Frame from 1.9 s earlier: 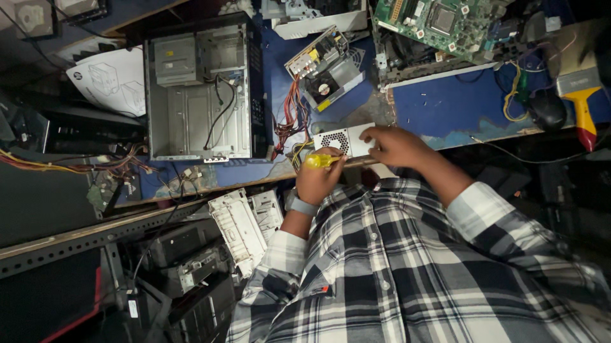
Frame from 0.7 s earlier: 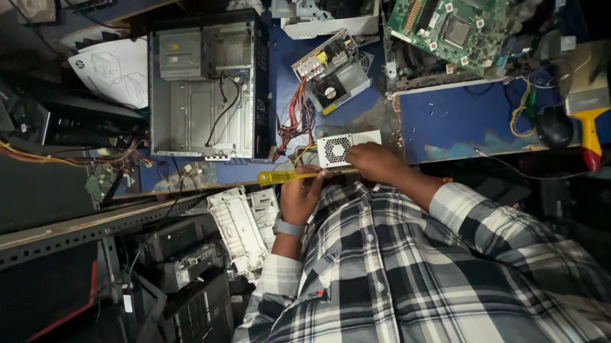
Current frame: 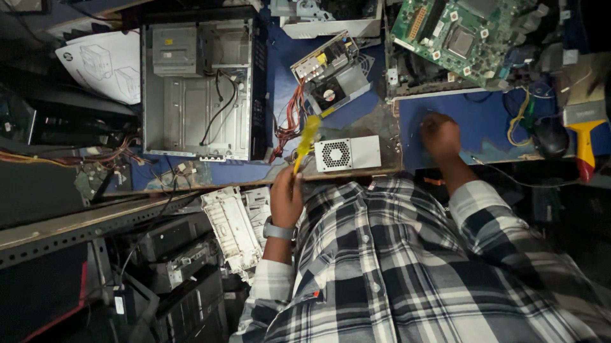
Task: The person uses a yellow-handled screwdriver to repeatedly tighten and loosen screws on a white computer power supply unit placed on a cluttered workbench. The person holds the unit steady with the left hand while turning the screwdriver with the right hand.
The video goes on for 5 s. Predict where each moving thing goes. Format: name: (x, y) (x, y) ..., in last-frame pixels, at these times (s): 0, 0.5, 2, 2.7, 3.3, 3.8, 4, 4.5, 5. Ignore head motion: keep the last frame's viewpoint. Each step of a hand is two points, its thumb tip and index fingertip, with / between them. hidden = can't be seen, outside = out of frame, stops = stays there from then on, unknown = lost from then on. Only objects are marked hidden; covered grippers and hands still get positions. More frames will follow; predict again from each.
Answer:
yellow-handled screwdriver: (303, 150) (321, 128) (339, 124) (339, 124) (339, 124) (339, 124) (339, 123) (338, 123) (338, 133)
left hand: (299, 173)/(296, 166) (325, 173)/(318, 145) (336, 175)/(331, 137) (332, 176)/(331, 138) (334, 176)/(330, 138) (332, 175)/(330, 138) (332, 175)/(330, 138) (332, 178)/(329, 138) (325, 167)/(318, 144)
right hand: (419, 118)/(422, 116) (381, 147)/(384, 136) (356, 174)/(357, 135) (357, 177)/(357, 136) (356, 177)/(358, 136) (354, 177)/(357, 136) (355, 177)/(357, 136) (354, 180)/(358, 132) (369, 151)/(375, 130)

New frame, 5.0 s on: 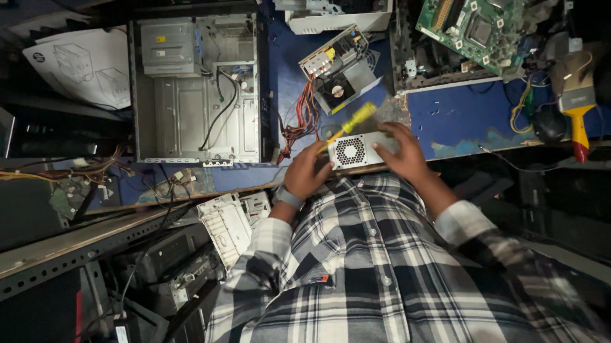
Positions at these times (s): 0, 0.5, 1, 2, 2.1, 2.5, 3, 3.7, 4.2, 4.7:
yellow-handled screwdriver: (344, 130) (353, 173) (356, 175) (367, 176) (371, 177) (418, 129) (406, 120) (362, 177) (352, 163) (367, 167)
left hand: (332, 165)/(323, 142) (342, 185)/(348, 171) (343, 180)/(351, 172) (352, 180)/(364, 172) (355, 181)/(368, 173) (347, 177)/(353, 160) (337, 175)/(341, 161) (359, 183)/(363, 179) (345, 172)/(347, 169) (294, 141)/(300, 135)
right hand: (375, 146)/(380, 125) (371, 186)/(370, 169) (368, 187)/(367, 175) (377, 186)/(374, 177) (375, 186)/(378, 178) (422, 142)/(426, 138) (417, 130)/(419, 120) (370, 181)/(371, 174) (361, 187)/(363, 176) (394, 192)/(388, 177)

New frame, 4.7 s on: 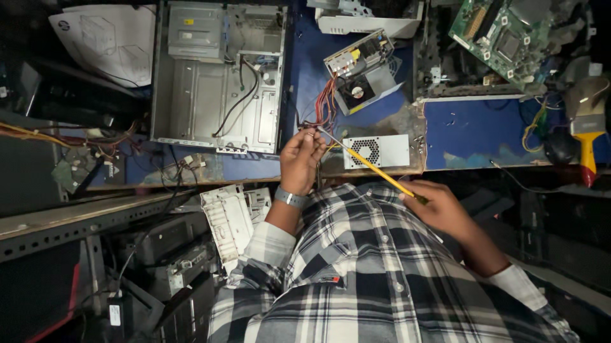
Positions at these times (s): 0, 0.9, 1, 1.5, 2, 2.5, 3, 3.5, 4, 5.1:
yellow-handled screwdriver: (377, 171) (380, 181) (381, 182) (417, 168) (445, 166) (444, 146) (431, 134) (427, 131) (427, 129) (411, 128)
white power supply unit with fan grille: (376, 152) (376, 152) (376, 152) (376, 152) (376, 152) (376, 152) (375, 153) (374, 153) (375, 153) (389, 148)
left hand: (307, 137)/(313, 132) (316, 140)/(321, 136) (315, 137)/(320, 132) (318, 130)/(322, 124) (349, 131)/(356, 131) (348, 152)/(355, 149) (337, 156)/(334, 153) (341, 159)/(338, 157) (342, 157)/(338, 155) (387, 142)/(393, 132)
right hand: (402, 198)/(398, 182) (408, 207)/(395, 198) (406, 209)/(394, 196) (452, 197)/(457, 177) (449, 192)/(454, 165) (450, 162)/(459, 138) (438, 149)/(444, 123) (432, 145)/(439, 120) (430, 144)/(436, 119) (391, 136)/(413, 119)

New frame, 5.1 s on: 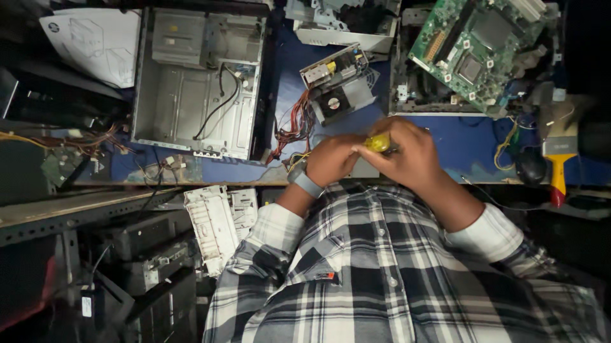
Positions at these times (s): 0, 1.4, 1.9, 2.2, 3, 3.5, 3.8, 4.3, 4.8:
left hand: (361, 154)/(368, 145) (348, 150)/(349, 146) (349, 150)/(351, 145) (351, 148)/(351, 145) (347, 149)/(350, 143) (354, 157)/(359, 143) (357, 149)/(364, 136) (358, 150)/(359, 141) (364, 150)/(367, 142)
right hand: (357, 151)/(378, 136) (378, 150)/(381, 124) (361, 156)/(368, 134) (363, 150)/(363, 119) (364, 155)/(366, 127) (347, 143)/(380, 123) (354, 150)/(361, 120) (350, 146)/(376, 125) (360, 138)/(391, 132)

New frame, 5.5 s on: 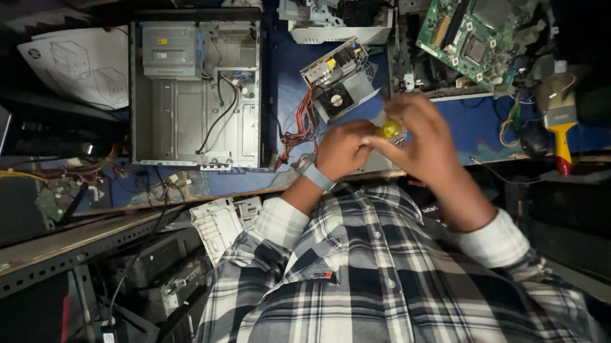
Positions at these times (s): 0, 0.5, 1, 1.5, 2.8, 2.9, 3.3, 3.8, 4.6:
yellow-handled screwdriver: (389, 131) (396, 131) (406, 132) (400, 131) (402, 133) (402, 134) (402, 134) (392, 126) (477, 140)
left hand: (370, 142)/(377, 135) (381, 149)/(378, 135) (381, 150)/(389, 139) (380, 144)/(389, 137) (387, 149)/(390, 137) (383, 144)/(386, 135) (383, 151)/(390, 135) (371, 155)/(375, 130) (338, 179)/(337, 146)
right hand: (369, 141)/(391, 119) (374, 123)/(403, 120) (385, 131)/(407, 120) (393, 144)/(399, 124) (377, 126)/(414, 123) (372, 128)/(410, 121) (380, 129)/(407, 121) (390, 138)/(397, 113) (458, 129)/(466, 132)

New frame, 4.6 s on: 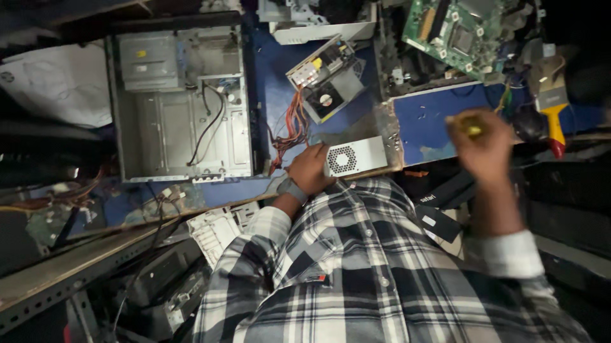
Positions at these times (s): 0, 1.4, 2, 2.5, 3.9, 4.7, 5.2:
yellow-handled screwdriver: (471, 129) (431, 122) (435, 161) (408, 167) (453, 173) (456, 166) (410, 173)
left hand: (334, 179)/(330, 146) (330, 184)/(324, 149) (332, 183)/(320, 145) (358, 167)/(369, 163) (333, 154)/(341, 151) (339, 157)/(346, 153) (338, 175)/(341, 169)
right hand: (450, 119)/(458, 121) (418, 111)/(419, 114) (418, 139)/(416, 136) (373, 163)/(371, 156) (600, 186)/(550, 198) (596, 160)/(536, 174) (487, 168)/(449, 171)

